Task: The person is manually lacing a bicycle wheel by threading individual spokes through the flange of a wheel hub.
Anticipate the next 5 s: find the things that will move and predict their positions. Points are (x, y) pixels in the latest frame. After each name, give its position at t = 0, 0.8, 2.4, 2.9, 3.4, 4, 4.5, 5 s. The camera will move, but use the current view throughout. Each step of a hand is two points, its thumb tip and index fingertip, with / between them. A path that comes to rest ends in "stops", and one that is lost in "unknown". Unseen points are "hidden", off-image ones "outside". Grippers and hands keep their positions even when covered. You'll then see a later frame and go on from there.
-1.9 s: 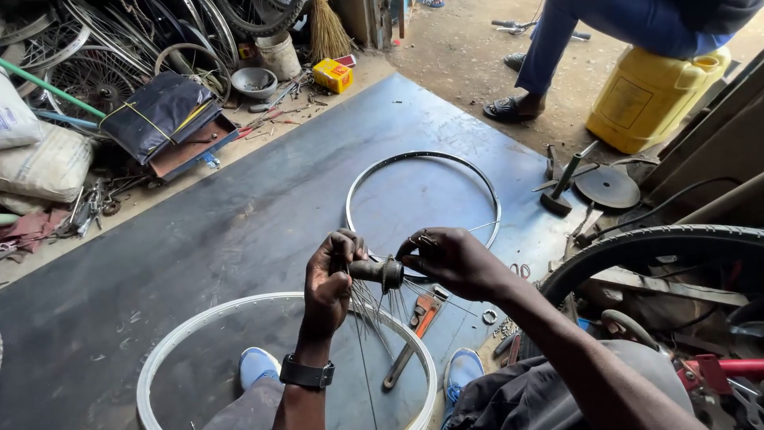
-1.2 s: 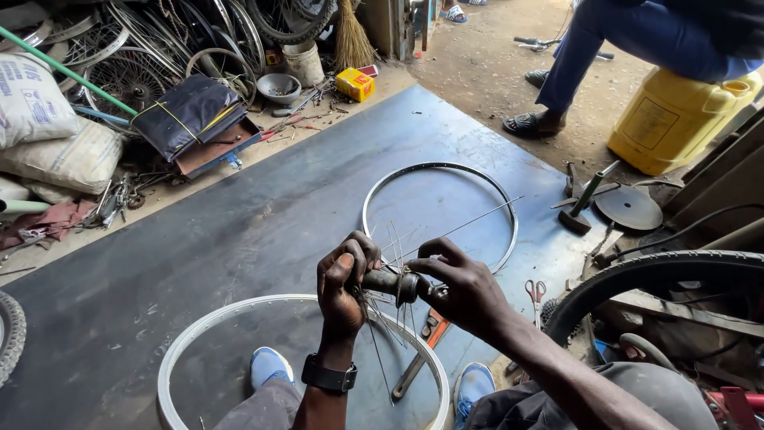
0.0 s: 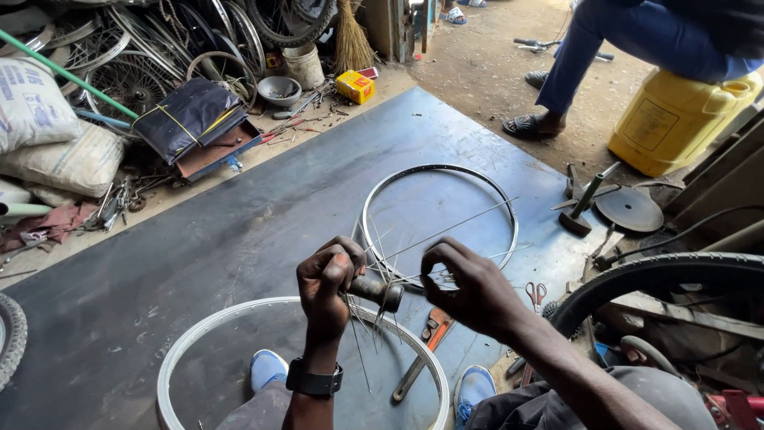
dark wheel hub with spokes: (372, 290) (376, 282) (419, 289) (420, 276) (410, 282) (415, 259) (401, 274) (399, 276)
bunch of thin metal spokes: hidden (516, 289) (537, 319) hidden hidden hidden hidden (525, 292)
left hand: (344, 255)/(341, 291) (347, 252)/(358, 235) (367, 235)/(376, 195) unknown
right hand: (423, 284)/(420, 274) (433, 280)/(426, 275) (436, 276)/(434, 269) (434, 275)/(434, 271) (422, 279)/(423, 276) (431, 258)/(429, 255) (423, 265)/(421, 269) (442, 271)/(422, 253)

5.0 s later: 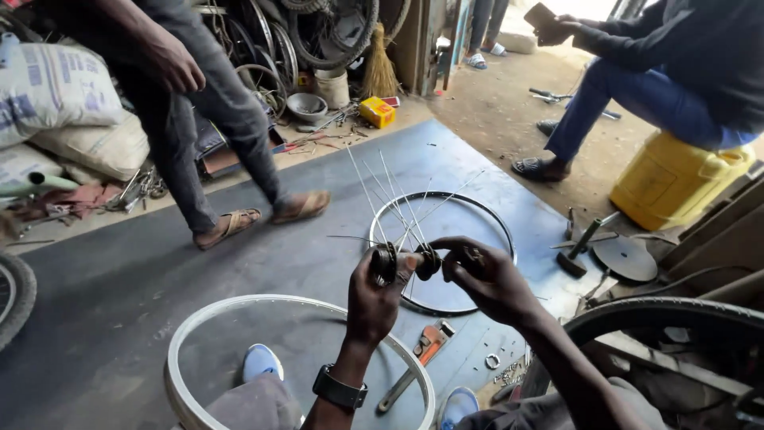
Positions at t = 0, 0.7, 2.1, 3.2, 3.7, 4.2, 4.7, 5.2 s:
dark wheel hub with spokes: (406, 263) (412, 265) (428, 317) (395, 259) (396, 248) (410, 255) (408, 265) (416, 272)
bunch of thin metal spokes: (513, 288) hidden (528, 243) (483, 320) (473, 330) (464, 339) stops
left hand: (418, 258)/(408, 259) (428, 264)/(416, 260) (437, 320)/(422, 310) (404, 257)/(391, 251) (403, 248)/(390, 254) (418, 253)/(410, 252) (415, 267)/(409, 269) (426, 278)/(414, 275)
right hand: (444, 263)/(428, 246) (431, 264)/(423, 252) (539, 210)/(526, 214) (494, 284)/(493, 286) (479, 321)/(481, 320) (493, 237)/(492, 237) (500, 220)/(487, 231) (462, 237)/(453, 234)

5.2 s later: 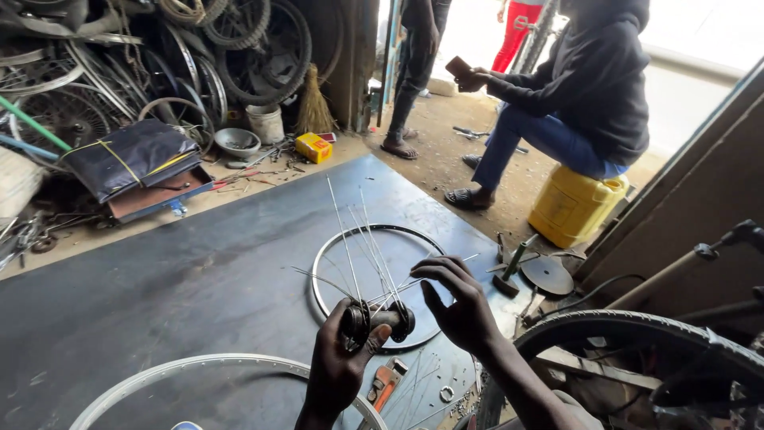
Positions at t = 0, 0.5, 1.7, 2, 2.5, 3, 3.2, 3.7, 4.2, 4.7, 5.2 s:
dark wheel hub with spokes: (378, 321) (383, 324) (369, 328) (362, 329) (357, 312) (331, 302) (351, 307) (378, 319) (366, 313) (376, 314) (385, 324)
few thin metal spokes: hidden hidden hidden hidden (395, 294) (424, 263) (443, 266) (460, 277) (480, 329) (484, 329) hidden
left hand: (389, 326)/(376, 324) (397, 327)/(374, 331) (370, 337)/(358, 318) (384, 319)/(362, 317) (368, 314)/(352, 313) (340, 302)/(330, 293) (361, 308)/(355, 301) (387, 326)/(386, 314) (375, 315)/(374, 305) (384, 315)/(381, 307) (396, 327)/(387, 322)
right hand: (421, 280)/(412, 278) (413, 296)/(404, 298) (392, 324)/(381, 299) (390, 307)/(383, 301) (411, 297)/(408, 298) (497, 251)/(495, 247) (511, 243)/(509, 244) (521, 248)/(519, 248) (515, 249)/(504, 247) (486, 254)/(482, 250) (485, 322)/(487, 313)

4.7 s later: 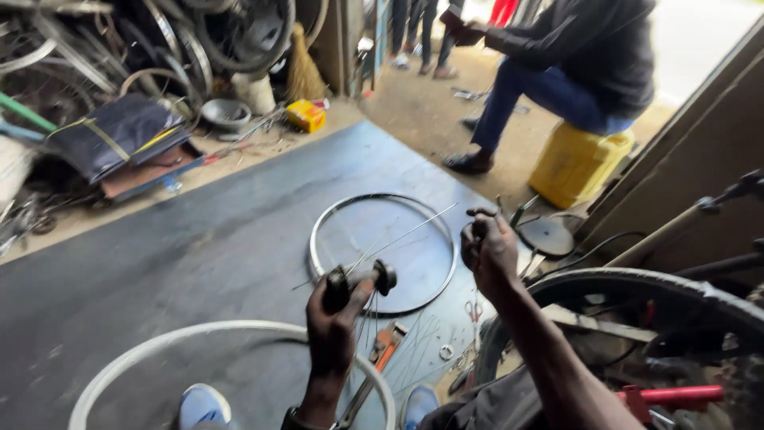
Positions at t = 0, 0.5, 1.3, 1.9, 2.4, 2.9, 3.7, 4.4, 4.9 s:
dark wheel hub with spokes: (361, 283) (369, 292) (381, 294) (370, 305) (375, 308) (382, 315) (322, 291) (326, 291) (346, 298)
bunch of thin metal spokes: hidden hidden hidden hidden hidden hidden (383, 270) (453, 288) (460, 287)
left hand: (368, 283)/(366, 275) (380, 295)/(371, 291) (393, 297)/(373, 288) (371, 282)/(370, 311) (372, 284)/(373, 313) (383, 294)/(375, 324) (297, 269)/(314, 289) (306, 274)/(323, 287) (329, 275)/(337, 309)
right hand: (476, 217)/(471, 214) (475, 286)/(477, 277) (392, 272)/(392, 264) (362, 284)/(357, 278) (379, 276)/(374, 264) (384, 315)/(382, 320) (429, 265)/(427, 265) (501, 206)/(502, 205) (464, 221)/(478, 174)

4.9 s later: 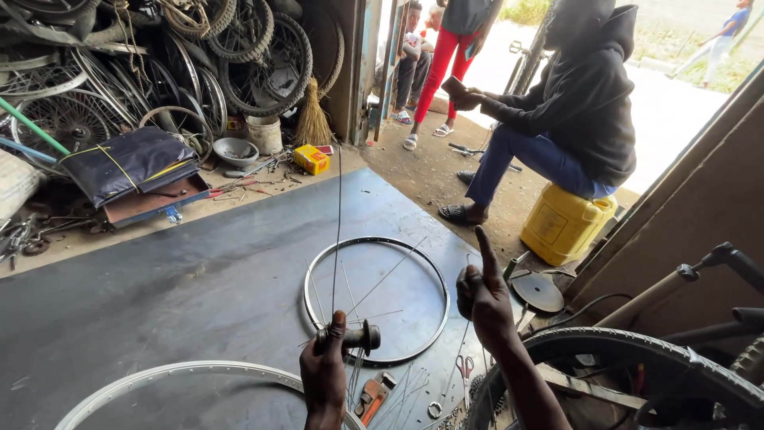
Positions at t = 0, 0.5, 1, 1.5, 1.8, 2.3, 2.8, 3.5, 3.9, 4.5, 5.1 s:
dark wheel hub with spokes: (353, 338) (358, 341) (361, 339) (360, 350) (373, 350) (383, 357) (373, 342) (383, 351) (387, 352) (393, 352) (404, 369)
bunch of thin metal spokes: (463, 334) (456, 348) (460, 357) hidden hidden hidden hidden hidden hidden (475, 314) hidden
left hand: (340, 314)/(343, 349) (346, 314)/(347, 347) (349, 316)/(344, 352) (327, 322)/(358, 332) (336, 319)/(370, 335) (357, 325)/(369, 357) (347, 319)/(367, 331) (398, 377)/(396, 353) (411, 400)/(406, 380) (391, 369)/(387, 358) (397, 388)/(403, 366)
right hand: (468, 271)/(482, 229) (441, 279)/(428, 279) (439, 277)/(419, 282) (395, 310)/(391, 309) (387, 333)/(381, 320) (391, 324)/(381, 315) (381, 345)/(384, 338) (380, 339)/(378, 330) (352, 369)/(347, 366) (534, 254)/(528, 266) (404, 329)/(394, 320)

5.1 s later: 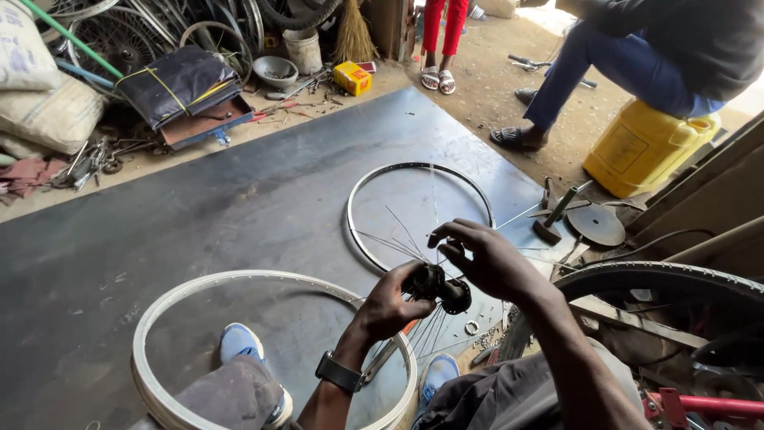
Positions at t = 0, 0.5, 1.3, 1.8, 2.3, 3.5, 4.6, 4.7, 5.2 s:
dark wheel hub with spokes: (439, 288) (424, 271) (403, 248) (408, 247) (441, 261) (425, 254) (414, 283) (416, 281) (411, 259)
bunch of thin metal spokes: hidden hidden hidden (462, 288) (478, 291) (497, 261) hidden hidden hidden
left hand: (431, 305)/(438, 285) (432, 296)/(432, 269) (422, 257)/(401, 252) (425, 261)/(402, 239) (450, 279)/(434, 254) (424, 282)/(415, 245) (391, 266)/(407, 268) (397, 269)/(409, 265) (411, 260)/(409, 256)
right hand: (441, 248)/(431, 239) (425, 255)/(418, 232) (418, 248)/(427, 259) (424, 229)/(442, 252) (453, 213)/(457, 227) (570, 183)/(559, 194) (440, 271)/(434, 253) (447, 264)/(443, 256) (430, 261)/(428, 250)

